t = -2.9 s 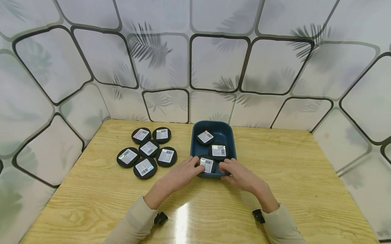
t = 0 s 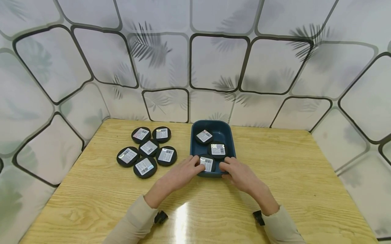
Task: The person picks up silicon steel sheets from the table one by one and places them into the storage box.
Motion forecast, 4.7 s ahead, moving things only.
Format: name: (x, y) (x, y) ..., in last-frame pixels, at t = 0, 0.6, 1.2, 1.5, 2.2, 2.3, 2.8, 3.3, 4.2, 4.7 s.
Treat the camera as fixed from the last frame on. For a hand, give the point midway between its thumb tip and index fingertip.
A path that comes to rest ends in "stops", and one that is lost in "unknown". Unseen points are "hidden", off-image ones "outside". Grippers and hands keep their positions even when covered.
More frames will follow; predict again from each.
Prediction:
left hand: (201, 170) (201, 170) (201, 170) (201, 170) (197, 158) (193, 156) (171, 154) (160, 158) (171, 155) (171, 156)

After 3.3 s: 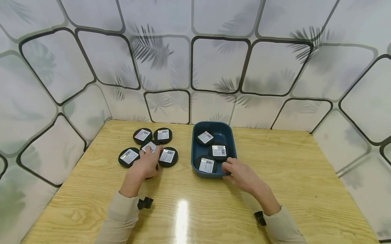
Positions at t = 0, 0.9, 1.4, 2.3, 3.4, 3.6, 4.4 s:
black round steel sheet with white label: (167, 157) (168, 157) (169, 157) (172, 154) (181, 149) (183, 150) (188, 152)
left hand: (161, 159) (172, 155) (172, 157) (175, 155) (183, 151) (185, 152) (190, 155)

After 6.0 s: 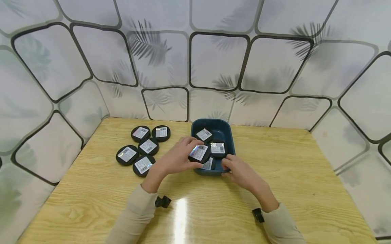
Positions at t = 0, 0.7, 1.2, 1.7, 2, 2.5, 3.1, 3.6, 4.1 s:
black round steel sheet with white label: (199, 152) (203, 154) (203, 155) (204, 156) (205, 157) stops
left hand: (203, 154) (206, 156) (207, 157) (209, 159) stops

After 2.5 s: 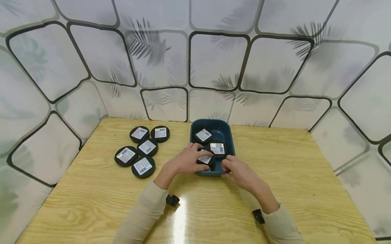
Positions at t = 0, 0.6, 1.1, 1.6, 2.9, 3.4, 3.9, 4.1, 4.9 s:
left hand: (210, 162) (208, 162) (210, 162) (210, 162) (206, 163) (205, 162) (201, 163) (196, 159) (156, 140)

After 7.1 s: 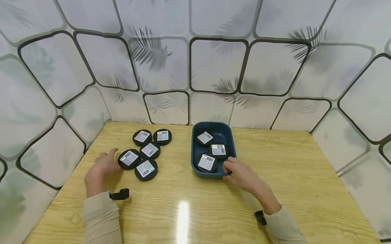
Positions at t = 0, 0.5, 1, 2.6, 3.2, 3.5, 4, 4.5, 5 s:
black round steel sheet with white label: (129, 159) (130, 158) (130, 157) (133, 150) (144, 147) (149, 147) (155, 146) (159, 146) (163, 145)
left hand: (120, 159) (131, 157) (134, 157) (139, 147) (149, 145) (154, 145) (159, 145) (163, 145) (167, 145)

